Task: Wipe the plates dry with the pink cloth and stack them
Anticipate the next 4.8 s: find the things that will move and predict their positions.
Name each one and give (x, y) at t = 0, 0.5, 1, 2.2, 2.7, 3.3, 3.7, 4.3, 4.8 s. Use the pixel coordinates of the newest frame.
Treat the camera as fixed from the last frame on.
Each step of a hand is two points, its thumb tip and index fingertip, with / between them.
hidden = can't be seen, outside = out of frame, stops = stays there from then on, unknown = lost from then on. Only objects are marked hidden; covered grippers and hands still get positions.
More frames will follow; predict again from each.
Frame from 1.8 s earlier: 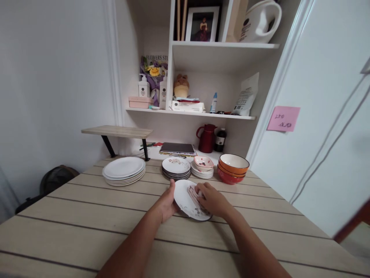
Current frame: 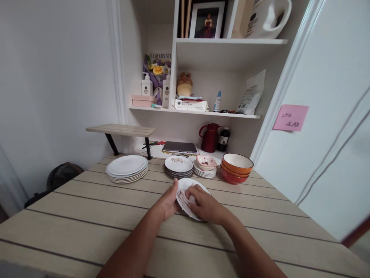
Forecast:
pink cloth: (187, 203) (199, 204) (188, 191) (189, 206) (197, 199) (197, 195) (184, 200) (191, 206) (191, 196)
right hand: (194, 207)/(189, 201) (205, 207)/(201, 203) (193, 194)/(190, 189) (194, 210)/(189, 204) (202, 201)/(198, 197) (202, 197)/(197, 191) (188, 202)/(184, 197) (196, 210)/(190, 203) (195, 198)/(190, 191)

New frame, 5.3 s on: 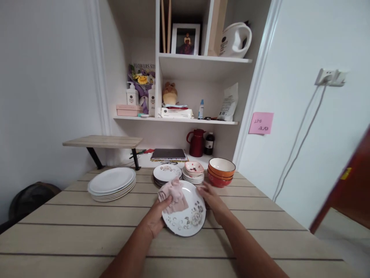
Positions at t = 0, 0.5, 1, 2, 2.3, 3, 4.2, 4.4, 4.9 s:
white floral plate: (184, 208) (180, 212) (181, 207) (180, 208) (179, 212) (182, 208) (187, 200) (189, 196) (190, 197)
pink cloth: (173, 196) (172, 196) (181, 197) (186, 210) (178, 194) (183, 200) (183, 195) (197, 212) (179, 195)
left hand: (174, 196)/(177, 191) (168, 194)/(163, 182) (169, 199)/(178, 188) (185, 209)/(192, 197) (175, 196)/(179, 184) (182, 205)/(188, 191) (181, 203)/(188, 191) (194, 219)/(206, 207) (173, 202)/(181, 189)
right hand: (198, 186)/(197, 182) (189, 201)/(180, 203) (193, 196)/(184, 196) (194, 192)/(185, 192) (192, 193)/(182, 192) (195, 191)/(185, 193) (201, 190)/(189, 191) (202, 190)/(193, 194) (202, 191)/(191, 191)

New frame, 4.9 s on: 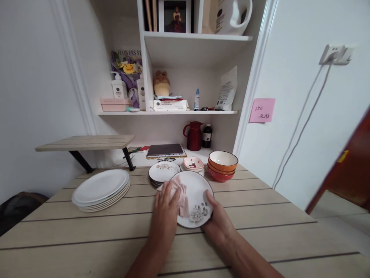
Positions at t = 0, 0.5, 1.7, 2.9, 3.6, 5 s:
white floral plate: (190, 198) (185, 204) (183, 214) (184, 209) (182, 214) (184, 214)
pink cloth: (178, 197) (193, 209) (178, 199) (197, 210) (190, 203) (182, 197)
left hand: (172, 205)/(180, 190) (182, 213)/(193, 195) (172, 203)/(180, 188) (193, 219)/(200, 197) (191, 215)/(193, 192) (178, 205)/(181, 185)
right hand: (203, 191)/(192, 191) (198, 193)/(187, 193) (198, 194)/(184, 196) stops

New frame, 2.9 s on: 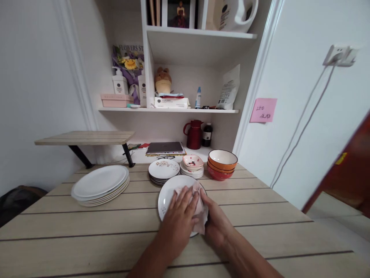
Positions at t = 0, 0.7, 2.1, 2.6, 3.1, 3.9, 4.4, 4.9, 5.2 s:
white floral plate: (183, 205) (180, 210) (183, 210) (193, 194) (190, 196) (195, 194) (191, 199) (179, 215) (196, 193)
pink cloth: (196, 206) (189, 199) (181, 194) (196, 203) (191, 199) (196, 206) (183, 196) (187, 199) (189, 201)
left hand: (192, 215)/(199, 194) (189, 211)/(192, 189) (177, 201)/(181, 182) (191, 213)/(200, 195) (189, 209)/(195, 196) (190, 211)/(198, 196) (181, 202)/(184, 186) (182, 205)/(189, 187) (187, 209)/(191, 191)
right hand: (198, 190)/(186, 192) (195, 191)/(183, 193) (196, 191)/(184, 193) (206, 186)/(195, 187) (205, 186)/(194, 189) (208, 185)/(196, 186) (204, 187)/(192, 188) (194, 192)/(183, 191) (210, 184)/(197, 185)

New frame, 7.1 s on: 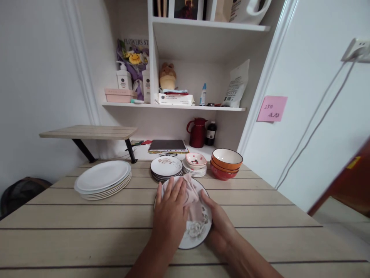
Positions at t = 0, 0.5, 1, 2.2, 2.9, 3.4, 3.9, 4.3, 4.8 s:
white floral plate: (184, 212) (188, 203) (181, 209) (182, 210) (183, 212) (186, 206) (186, 207) (194, 196) (195, 197)
pink cloth: (189, 197) (191, 201) (194, 201) (188, 191) (193, 199) (188, 198) (188, 196) (202, 208) (187, 196)
left hand: (183, 203)/(187, 183) (184, 203)/(189, 183) (188, 207)/(195, 190) (196, 208)/(201, 195) (192, 211)/(203, 192) (183, 205)/(193, 190) (188, 202)/(193, 189) (200, 213)/(208, 199) (184, 202)/(188, 184)
right hand: (199, 191)/(185, 191) (204, 187)/(191, 187) (199, 189)/(186, 189) (199, 189)/(187, 190) (199, 189)/(186, 191) (202, 188)/(190, 190) (202, 187)/(189, 189) (209, 184)/(196, 186) (210, 184)/(197, 186)

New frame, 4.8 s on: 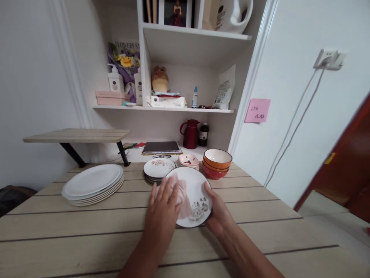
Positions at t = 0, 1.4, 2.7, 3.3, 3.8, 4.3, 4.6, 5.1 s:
white floral plate: (187, 197) (190, 194) (175, 216) (173, 217) (180, 205) (181, 205) (181, 204) (171, 222)
pink cloth: (179, 197) (191, 195) (183, 200) (184, 201) (194, 207) (197, 207) (180, 196) (177, 196)
left hand: (177, 203)/(180, 185) (177, 201)/(182, 185) (178, 206)/(178, 193) (181, 207)/(181, 191) (192, 217)/(190, 194) (194, 218)/(203, 210) (175, 202)/(175, 192) (176, 202)/(174, 191)
right hand: (201, 184)/(189, 186) (205, 181)/(191, 182) (188, 192)/(176, 196) (188, 192)/(175, 194) (195, 188)/(182, 191) unknown

